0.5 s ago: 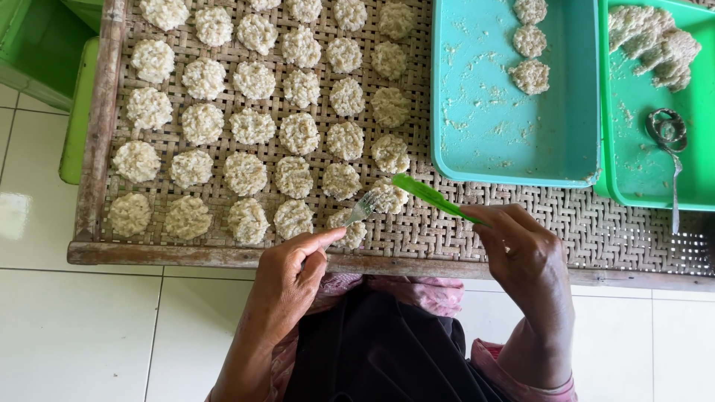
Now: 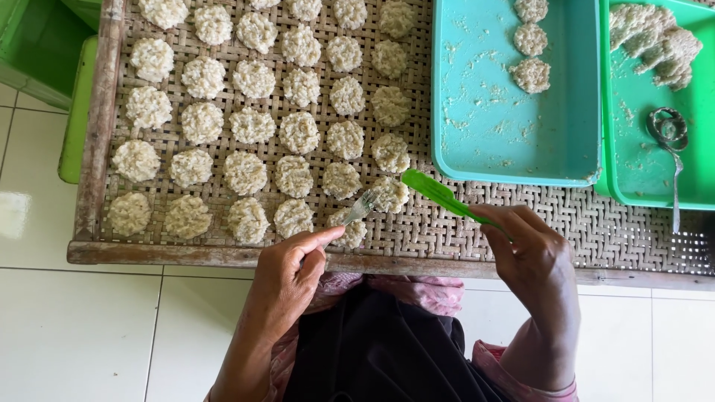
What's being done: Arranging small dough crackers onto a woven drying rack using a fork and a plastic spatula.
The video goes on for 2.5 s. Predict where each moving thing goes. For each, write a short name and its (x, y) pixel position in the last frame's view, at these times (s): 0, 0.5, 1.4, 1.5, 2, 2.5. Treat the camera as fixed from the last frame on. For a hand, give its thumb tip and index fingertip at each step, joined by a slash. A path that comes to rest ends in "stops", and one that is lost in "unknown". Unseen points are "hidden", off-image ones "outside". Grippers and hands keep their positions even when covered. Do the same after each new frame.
green plastic spatula: (445, 198) (435, 209) (432, 217) (437, 209) (424, 210) (416, 197)
right hand: (484, 229)/(474, 209) (472, 237)/(462, 218) (474, 241)/(462, 225) (474, 239)/(464, 217) (462, 239)/(453, 221) (455, 223)/(444, 206)

